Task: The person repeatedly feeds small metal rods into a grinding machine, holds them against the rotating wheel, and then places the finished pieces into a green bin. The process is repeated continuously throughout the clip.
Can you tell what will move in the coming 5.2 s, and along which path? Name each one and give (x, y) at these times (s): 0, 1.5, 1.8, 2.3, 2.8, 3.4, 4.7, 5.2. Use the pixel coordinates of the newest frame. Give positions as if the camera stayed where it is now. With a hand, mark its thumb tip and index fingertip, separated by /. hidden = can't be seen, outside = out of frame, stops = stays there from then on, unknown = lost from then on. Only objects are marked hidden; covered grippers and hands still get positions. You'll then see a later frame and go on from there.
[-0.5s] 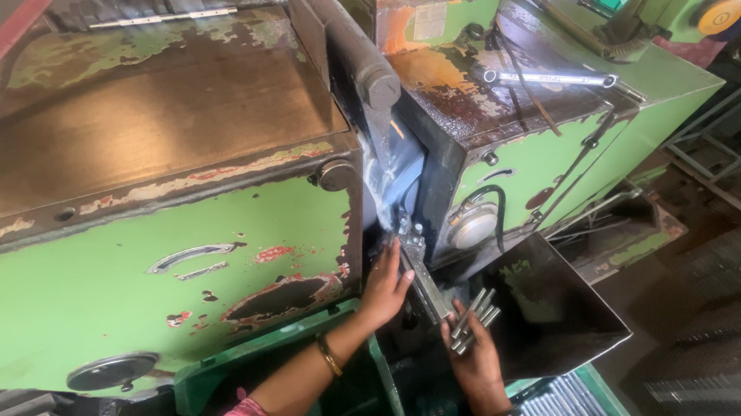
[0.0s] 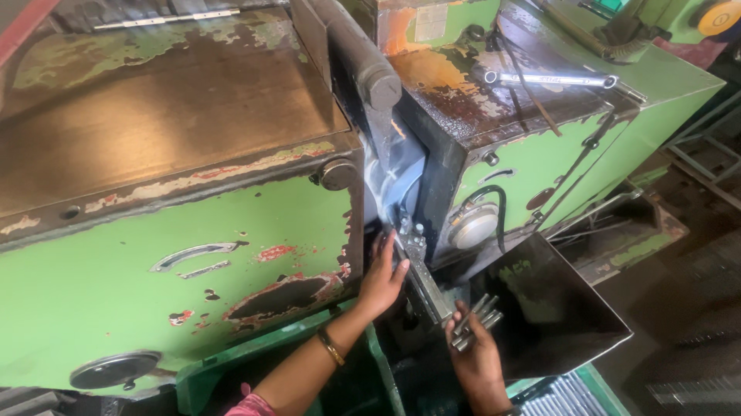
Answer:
small metal rod: hidden (408, 271) (402, 257) (397, 246) (393, 240) (395, 236) hidden hidden
small metal rod: hidden hidden hidden hidden hidden hidden (404, 259) (398, 245)
left hand: (407, 261)/(391, 230) (427, 307)/(406, 266) (416, 282)/(397, 246) (411, 270)/(393, 236) (406, 258)/(392, 229) (403, 248)/(392, 229) (416, 281)/(394, 244) (411, 268)/(391, 234)
right hand: (473, 313)/(460, 303) (468, 316)/(460, 314) (466, 315)/(458, 308) (468, 314)/(455, 306) (467, 314)/(453, 305) (463, 325)/(451, 312) (471, 317)/(466, 302) (479, 316)/(466, 304)

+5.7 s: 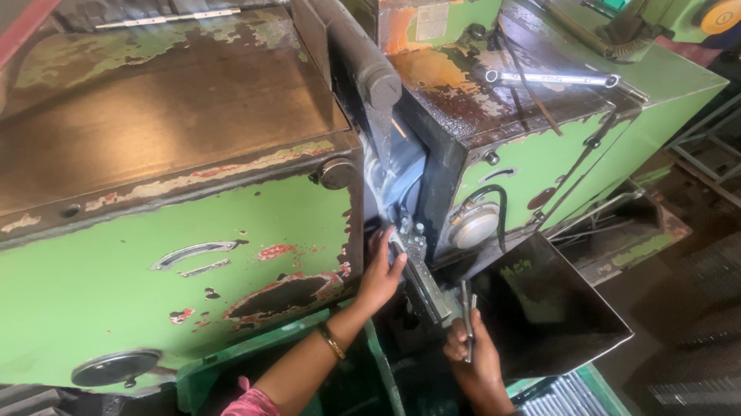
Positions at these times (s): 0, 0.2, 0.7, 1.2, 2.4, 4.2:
bunch of small metal rods: (468, 318) (466, 313) (453, 308) (463, 322) (471, 316) hidden
small metal rod: hidden hidden (429, 310) (409, 270) (395, 243) hidden
left hand: (404, 255)/(389, 228) (403, 250)/(389, 225) (448, 362)/(427, 310) (425, 302)/(401, 262) (407, 263)/(391, 233) (425, 300)/(404, 263)
right hand: (476, 313)/(464, 314) (471, 318)/(455, 310) (457, 316)/(446, 298) (468, 317)/(459, 307) (479, 314)/(469, 312) unknown

